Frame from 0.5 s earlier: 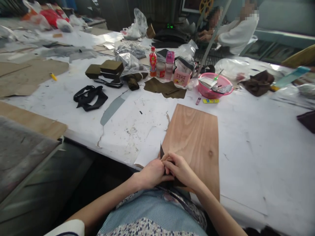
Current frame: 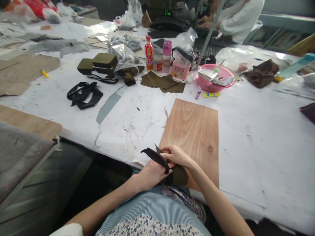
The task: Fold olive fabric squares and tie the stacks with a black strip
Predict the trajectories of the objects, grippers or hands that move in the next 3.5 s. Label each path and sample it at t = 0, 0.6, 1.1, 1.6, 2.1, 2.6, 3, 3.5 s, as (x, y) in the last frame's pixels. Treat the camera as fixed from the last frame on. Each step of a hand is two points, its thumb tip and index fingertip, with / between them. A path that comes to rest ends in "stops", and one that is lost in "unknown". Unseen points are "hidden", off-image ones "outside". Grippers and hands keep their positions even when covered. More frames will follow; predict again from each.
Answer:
olive fabric stack: (176, 176) (164, 176) (167, 173) (167, 171) (165, 171) (165, 170) (166, 170) (171, 169)
black fabric strip: (157, 158) (163, 161) (171, 158) (169, 155) (171, 164) (171, 163) (171, 163) (174, 167)
left hand: (173, 170)/(179, 165) (171, 164)/(168, 166) (179, 164)/(172, 161) (172, 160)/(167, 156) (171, 161)/(174, 161) (170, 156)/(172, 157) (169, 156)/(172, 156) (164, 156)/(155, 159)
right hand: (160, 156)/(160, 156) (173, 153)/(172, 159) (182, 158)/(181, 162) (171, 172)/(165, 171) (177, 161)/(175, 159) (176, 159)/(174, 159) (177, 161)/(175, 162) (187, 175)/(184, 177)

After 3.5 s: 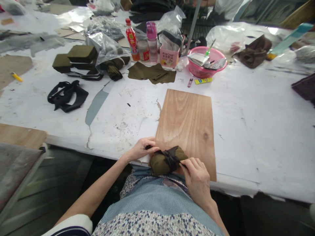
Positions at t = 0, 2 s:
olive fabric stack: (168, 161) (180, 148)
black fabric strip: (170, 159) (173, 150)
left hand: (159, 149)/(151, 154) (169, 154)/(171, 155)
right hand: (183, 165)/(181, 166) (172, 152)/(172, 152)

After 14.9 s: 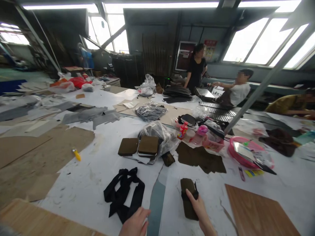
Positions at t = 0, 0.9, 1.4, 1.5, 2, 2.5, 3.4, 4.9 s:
olive fabric stack: (189, 198) (202, 190) stops
clear plastic bag of olive bundles: (160, 139) (162, 137) (163, 136) (164, 136) (163, 137) (165, 137) (186, 135) outside
left hand: (149, 213)/(152, 206) (151, 144)/(151, 140) (150, 146)/(150, 141) (150, 146)/(150, 141) (150, 146)/(150, 141) (150, 146)/(150, 141) (150, 145)/(150, 141) (180, 235)/outside

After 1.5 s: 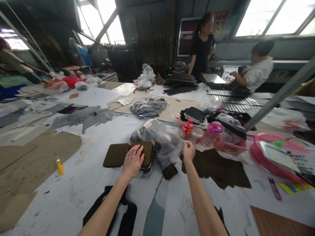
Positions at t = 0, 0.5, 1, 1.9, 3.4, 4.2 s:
clear plastic bag of olive bundles: (160, 141) (160, 142) (160, 142) (187, 156) hidden hidden
right hand: (182, 142)/(181, 144) (182, 135)/(180, 137) (185, 134)/(183, 140) (205, 96)/(204, 112) unknown

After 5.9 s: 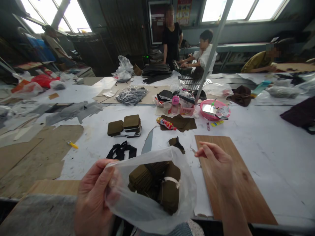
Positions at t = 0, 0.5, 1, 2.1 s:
olive fabric stack: (176, 145) (176, 146) (130, 203) (113, 194)
black fabric strip: hidden (176, 143) outside (101, 202)
clear plastic bag of olive bundles: (153, 189) (129, 202) outside (102, 200)
left hand: (114, 166)/(116, 165) (92, 174)/(90, 173) (94, 167)/(99, 169) (76, 168)/(82, 169)
right hand: (203, 146)/(198, 142) (170, 146)/(176, 141) (120, 209)/(118, 173) (142, 187)/(144, 193)

